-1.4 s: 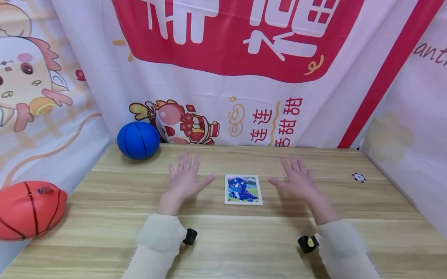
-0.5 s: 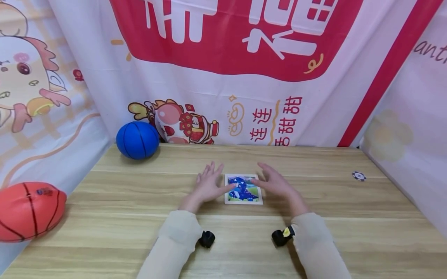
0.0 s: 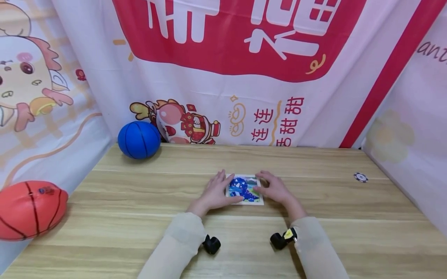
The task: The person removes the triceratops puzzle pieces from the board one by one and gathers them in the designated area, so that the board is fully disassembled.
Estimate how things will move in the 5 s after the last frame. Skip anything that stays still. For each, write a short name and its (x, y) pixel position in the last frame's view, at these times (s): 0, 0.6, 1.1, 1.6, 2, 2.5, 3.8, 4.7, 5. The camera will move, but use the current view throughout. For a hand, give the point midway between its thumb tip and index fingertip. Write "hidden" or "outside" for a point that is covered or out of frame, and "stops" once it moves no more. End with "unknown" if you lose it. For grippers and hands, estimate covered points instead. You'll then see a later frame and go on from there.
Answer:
grey-green and white puzzle piece: (252, 181) (252, 181) (252, 181) (252, 181) (252, 181) (252, 179) (266, 170) (310, 172) (314, 176)
right hand: (251, 180) (251, 182) (251, 182) (251, 181) (251, 180) (252, 176) (266, 170) (307, 170) (310, 174)

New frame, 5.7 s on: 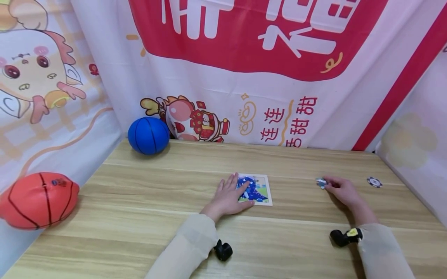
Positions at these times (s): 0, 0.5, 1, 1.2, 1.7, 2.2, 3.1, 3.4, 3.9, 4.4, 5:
right hand: (320, 181) (319, 181) (318, 173) (308, 169) (273, 167) (253, 179) (252, 182) (252, 180) (253, 177) (253, 174) (250, 178)

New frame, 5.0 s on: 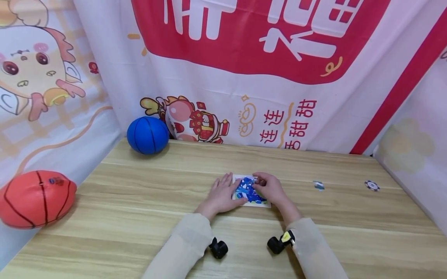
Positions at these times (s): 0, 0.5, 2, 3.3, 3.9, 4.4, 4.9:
mostly dark blue puzzle piece: (249, 181) (253, 177) (306, 181) (302, 183) stops
right hand: (249, 179) (254, 175) (306, 180) (302, 181) (294, 170) (263, 168) (245, 178)

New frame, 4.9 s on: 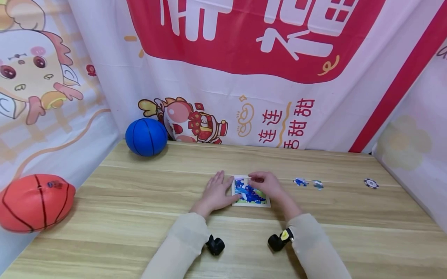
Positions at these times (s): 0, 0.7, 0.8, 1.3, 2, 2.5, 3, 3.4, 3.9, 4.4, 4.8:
blue and pale lilac puzzle piece: (240, 183) (240, 183) (240, 183) (240, 183) (240, 182) (239, 181) (241, 180) (256, 172) (285, 169) (288, 176) (285, 179)
right hand: (244, 178) (240, 183) (240, 183) (239, 183) (240, 180) (238, 178) (241, 176) (255, 171) (284, 168) (288, 176) (284, 178)

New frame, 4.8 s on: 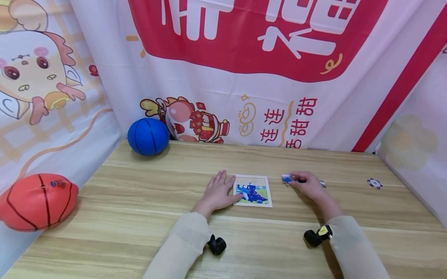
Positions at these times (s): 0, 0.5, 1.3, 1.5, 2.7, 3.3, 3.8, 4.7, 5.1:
right hand: (286, 178) (285, 178) (285, 177) (285, 176) (260, 188) (259, 191) (259, 190) (259, 189) (261, 186)

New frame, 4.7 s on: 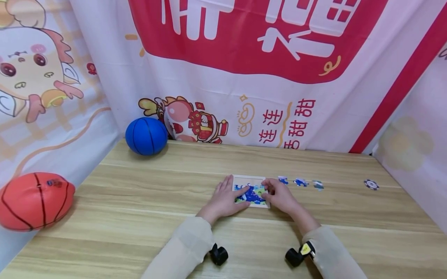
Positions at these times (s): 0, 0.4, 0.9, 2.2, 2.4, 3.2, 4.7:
light blue and green puzzle piece: (259, 190) (260, 188) (282, 180) (324, 194) (324, 196) stops
right hand: (257, 189) (259, 187) (280, 181) (324, 193) (323, 194) (321, 197) (258, 182)

